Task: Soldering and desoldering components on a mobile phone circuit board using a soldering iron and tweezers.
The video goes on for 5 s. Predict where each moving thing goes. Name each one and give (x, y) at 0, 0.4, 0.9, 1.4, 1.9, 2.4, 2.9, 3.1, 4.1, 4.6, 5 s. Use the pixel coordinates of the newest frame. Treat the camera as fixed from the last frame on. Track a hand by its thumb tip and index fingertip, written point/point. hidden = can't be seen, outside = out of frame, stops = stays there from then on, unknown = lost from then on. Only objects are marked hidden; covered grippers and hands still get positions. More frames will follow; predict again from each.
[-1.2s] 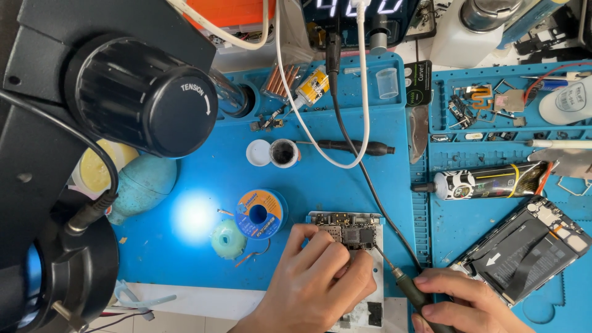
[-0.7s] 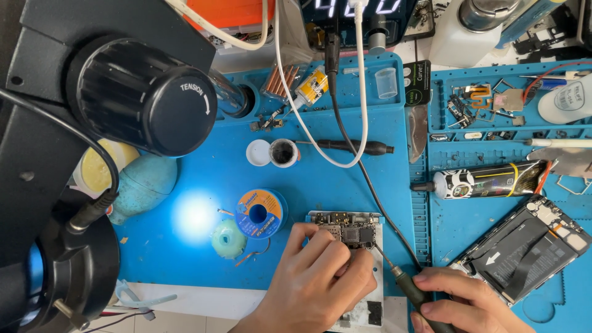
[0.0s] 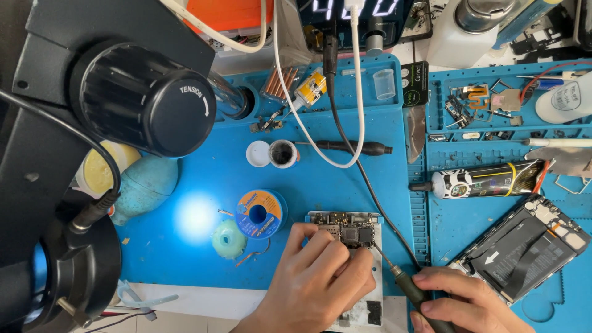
right hand: (420, 321)/(424, 301) (422, 322)/(426, 302) (422, 322)/(426, 302) (419, 319)/(421, 304) (414, 303)/(418, 301) (413, 318)/(416, 303) (414, 316)/(417, 301) (412, 313)/(416, 304) stops

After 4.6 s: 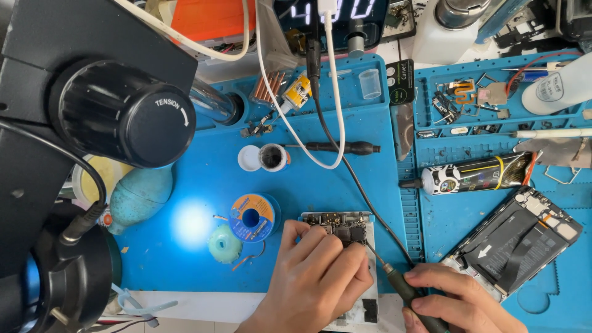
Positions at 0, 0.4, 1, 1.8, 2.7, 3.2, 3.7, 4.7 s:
soldering iron with dark green handle: (404, 290) (406, 290) (418, 285) (418, 284) (417, 285) (416, 286) (413, 290) (409, 294)
left hand: (355, 249)/(355, 266) (362, 255)/(358, 252) (361, 257)/(359, 251) (362, 255)/(358, 251) (363, 249)/(359, 252) (364, 253)/(362, 249) (361, 252)/(361, 251) (355, 252)/(354, 255)
right hand: (407, 306)/(410, 304) (408, 307)/(411, 305) (416, 305)/(423, 291) (416, 299)/(423, 287) (415, 300)/(422, 288) (413, 303)/(419, 288) (410, 303)/(412, 296) (408, 303)/(409, 300)

